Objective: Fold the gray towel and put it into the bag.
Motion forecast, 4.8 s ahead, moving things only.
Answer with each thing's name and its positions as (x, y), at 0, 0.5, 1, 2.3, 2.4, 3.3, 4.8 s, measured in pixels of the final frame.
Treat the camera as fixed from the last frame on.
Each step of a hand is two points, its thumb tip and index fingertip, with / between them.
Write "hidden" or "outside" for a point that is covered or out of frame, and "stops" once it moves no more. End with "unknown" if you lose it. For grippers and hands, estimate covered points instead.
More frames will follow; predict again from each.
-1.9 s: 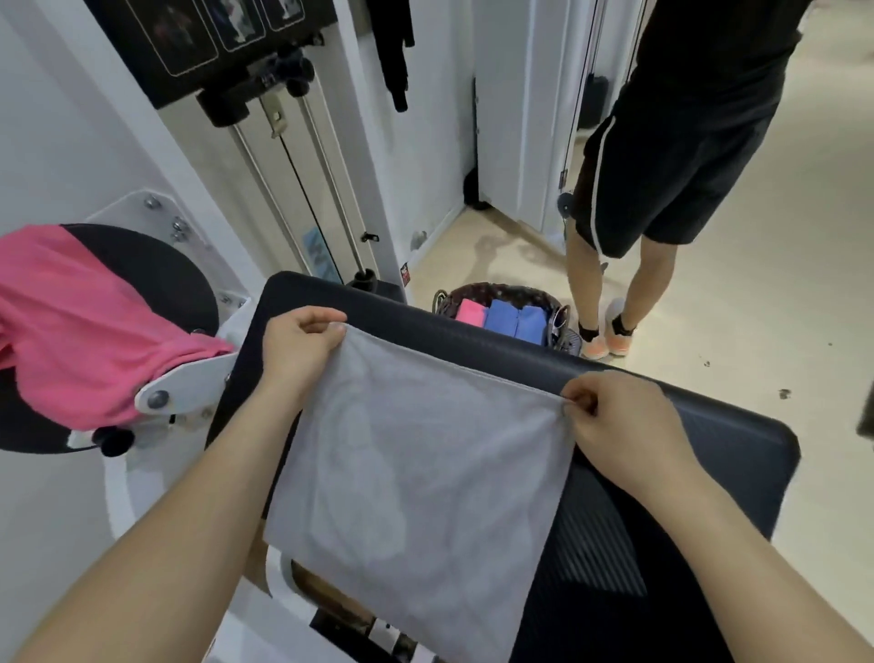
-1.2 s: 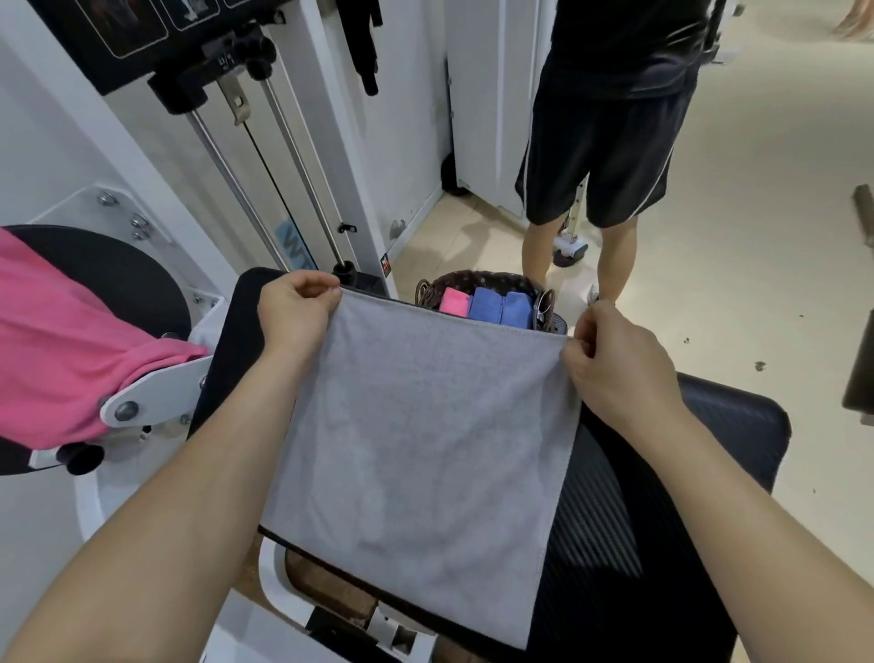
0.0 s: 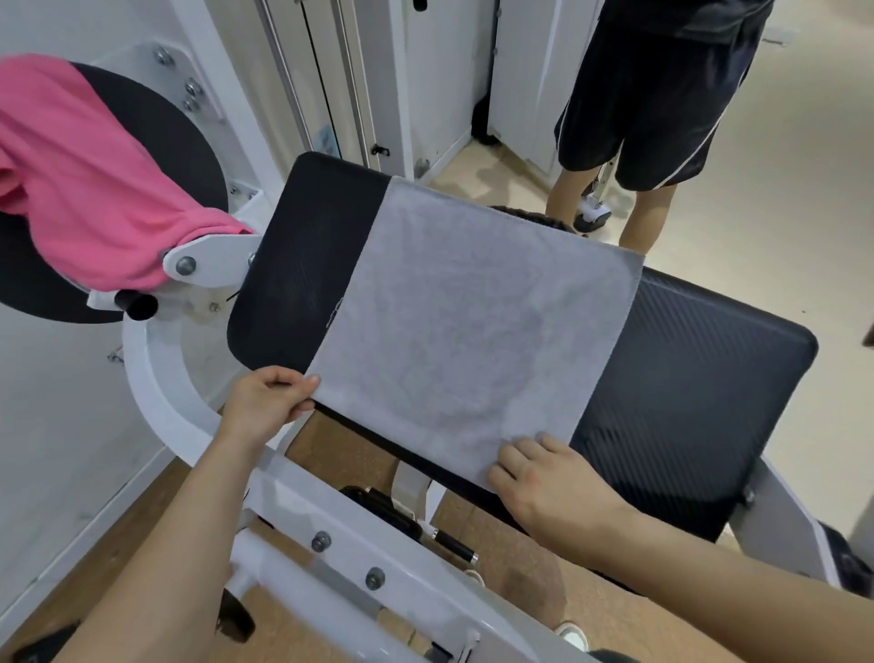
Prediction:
small gray towel: (471, 328) (469, 331) (471, 327) (490, 286) (491, 286) (486, 291) (439, 329)
left hand: (319, 376)/(312, 385) (311, 375)/(296, 367) (303, 346)/(305, 323) (387, 177)/(386, 175) (390, 172)/(389, 176) (359, 280)/(353, 275) (394, 396)/(377, 368)
right hand: (523, 499)/(511, 487) (520, 525)/(508, 502) (537, 455)/(507, 454) (619, 261)/(626, 266) (620, 261)/(627, 264) (588, 403)/(568, 390) (437, 243)/(430, 215)

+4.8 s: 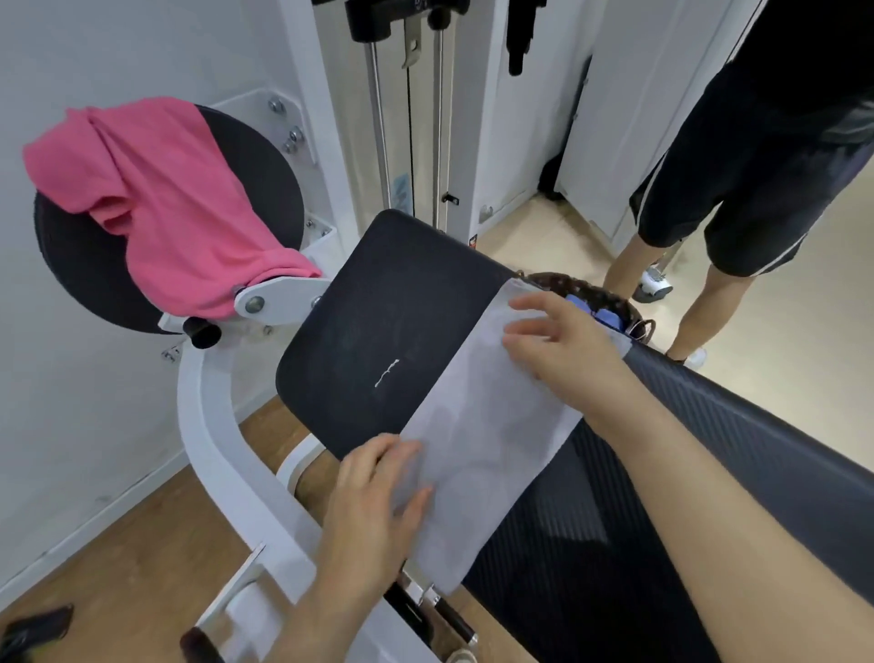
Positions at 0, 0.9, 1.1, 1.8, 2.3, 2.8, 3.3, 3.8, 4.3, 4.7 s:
small gray towel: (494, 424) (498, 406) (499, 409) (504, 407) (494, 447) (489, 428) (495, 427) (497, 424) (506, 420) (508, 423)
left hand: (432, 481)/(419, 445) (430, 540)/(430, 515) (417, 561)/(429, 511) (396, 536)/(430, 518) (464, 427)/(492, 429) (479, 361)/(489, 351) (488, 346)/(485, 337) (488, 386)/(483, 358) (515, 492)/(514, 417) (508, 480)/(520, 417)
right hand: (509, 335)/(505, 302) (471, 530)/(494, 459) (450, 573)/(451, 520) (441, 545)/(461, 555) (574, 385)/(547, 368) (561, 387)/(551, 388) (568, 378)/(563, 383) (518, 444)/(530, 407) (536, 526)/(545, 524) (513, 509)/(521, 509)

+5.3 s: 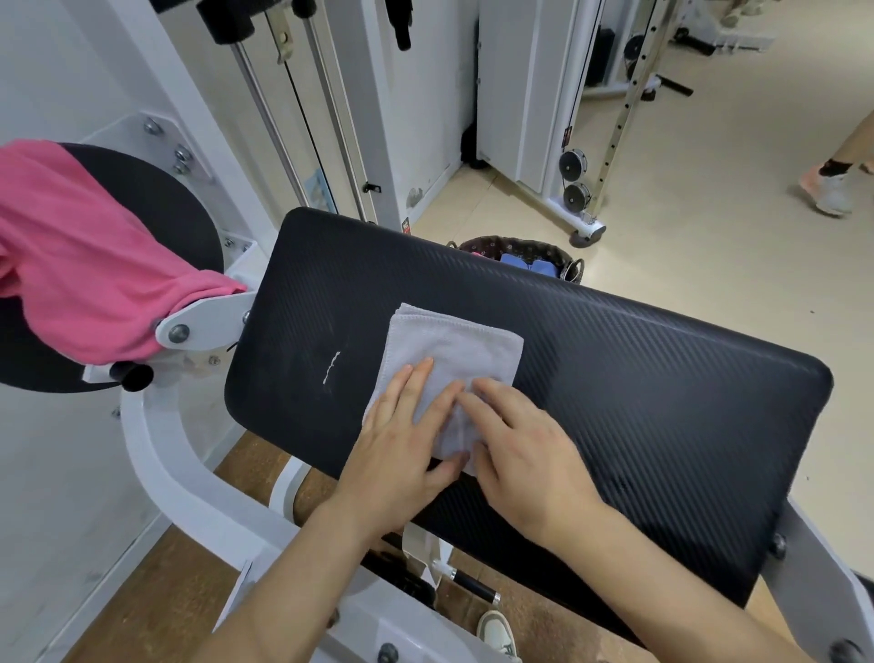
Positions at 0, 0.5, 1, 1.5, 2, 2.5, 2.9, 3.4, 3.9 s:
small gray towel: (448, 380) (449, 379) (458, 483) (446, 463) (441, 447) (441, 434) (455, 423) (505, 470) outside
left hand: (464, 447)/(458, 382) (426, 434)/(434, 410) (475, 592)/(466, 516) (418, 492)/(417, 483) (410, 448)/(371, 449) (444, 479)/(426, 423) (434, 443)/(428, 405) (517, 483)/(493, 426) outside
right hand: (479, 442)/(464, 401) (475, 486)/(482, 420) (533, 531)/(506, 507) (491, 461)/(495, 459) (490, 432)/(482, 424) (506, 446)/(475, 410) (481, 422)/(457, 382) (507, 458)/(495, 409) outside

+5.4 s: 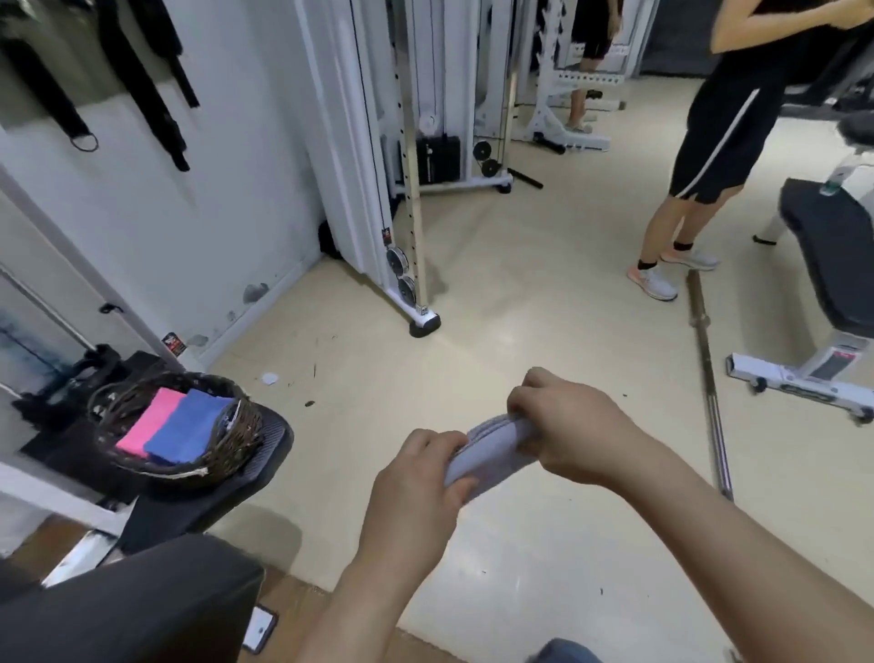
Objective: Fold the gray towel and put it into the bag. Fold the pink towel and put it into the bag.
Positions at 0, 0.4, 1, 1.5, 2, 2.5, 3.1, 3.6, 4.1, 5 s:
small gray towel: (488, 454) (375, 365) (226, 386) (177, 424) (186, 431) (187, 427) (154, 403) (148, 409) stops
left hand: (471, 466)/(472, 437) (348, 389)/(340, 347) (177, 378)/(182, 372) (132, 431)/(128, 431) (155, 441)/(143, 426) (170, 431)/(154, 413) (124, 404)/(126, 400) (221, 421)/(216, 389) outside unknown
right hand: (532, 433)/(514, 416) (402, 350)/(389, 330) (225, 331)/(224, 336) (164, 377)/(154, 381) (165, 399)/(163, 407) (173, 392)/(172, 399) (152, 357)/(134, 358) (214, 385)/(209, 388) outside unknown

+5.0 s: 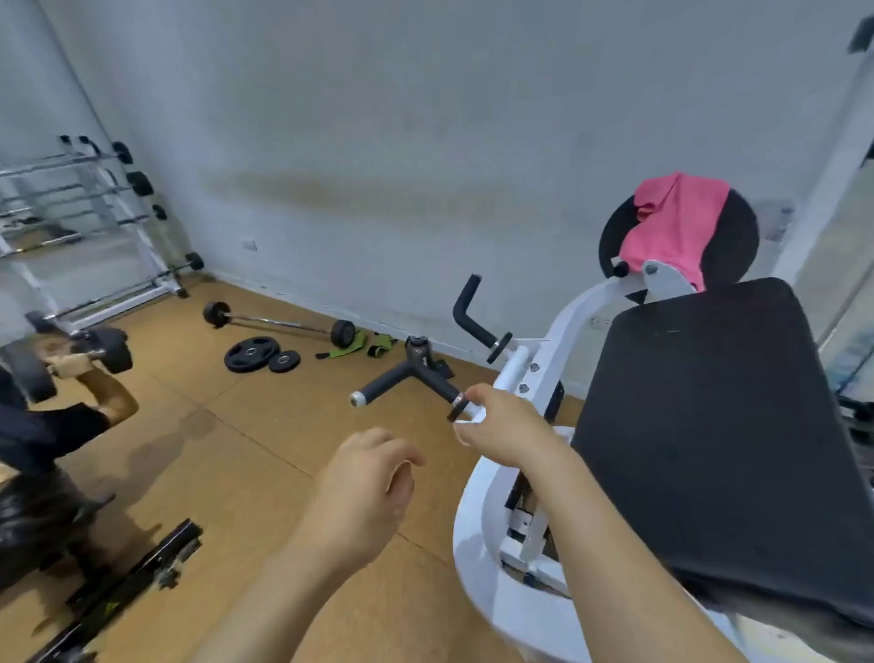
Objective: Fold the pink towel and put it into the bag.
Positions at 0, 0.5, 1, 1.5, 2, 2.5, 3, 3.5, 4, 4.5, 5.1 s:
large pink towel: (675, 227) (675, 227) (675, 227) (665, 225) (672, 211) (602, 229) (474, 283) (474, 346) (555, 401) (631, 434) (679, 434)
left hand: (404, 456)/(428, 452) (461, 357)/(491, 345) (550, 272)/(566, 263) (630, 259)/(633, 257) (643, 195)/(641, 210) (603, 164)/(594, 191) (479, 245)/(477, 232) (450, 297)/(453, 306) (531, 243)/(541, 246) (665, 282)/(663, 284) (768, 295)/(775, 298)
right hand: (466, 420)/(465, 389) (538, 327)/(535, 339) (631, 228)/(625, 261) (679, 256)/(673, 262) (691, 227)/(677, 237) (647, 200)/(649, 236) (515, 208)/(505, 214) (604, 282)/(583, 305) (628, 407)/(608, 438) (753, 470)/(739, 461) (819, 494)/(827, 478)

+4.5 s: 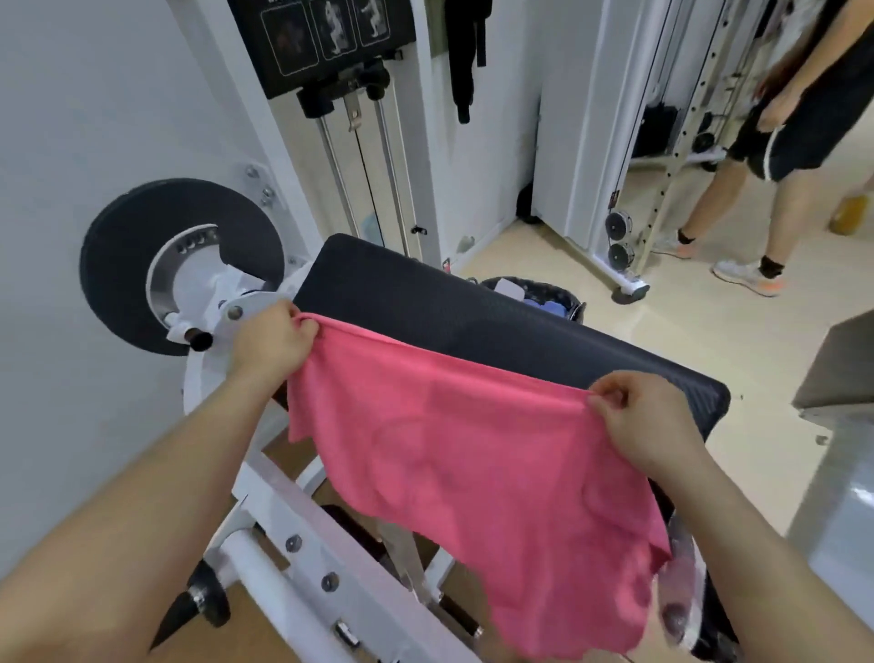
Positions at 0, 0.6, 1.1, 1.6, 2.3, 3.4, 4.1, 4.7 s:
large pink towel: (485, 472) (479, 415) (478, 396) (507, 415) (493, 424) (397, 362) (378, 349) (397, 368)
left hand: (303, 318)/(299, 321) (363, 254)/(363, 251) (604, 421)/(588, 405) (674, 438)/(700, 426) (504, 431)/(499, 405) (280, 361)/(275, 365) (315, 357)/(323, 354) (511, 475)/(527, 451)
right hand: (594, 398)/(581, 401) (608, 364)/(602, 351) (613, 360)/(620, 349) (652, 389)/(635, 370) (601, 322)/(575, 323) (380, 240)/(381, 246) (363, 228)/(374, 235) (554, 378)/(570, 352)

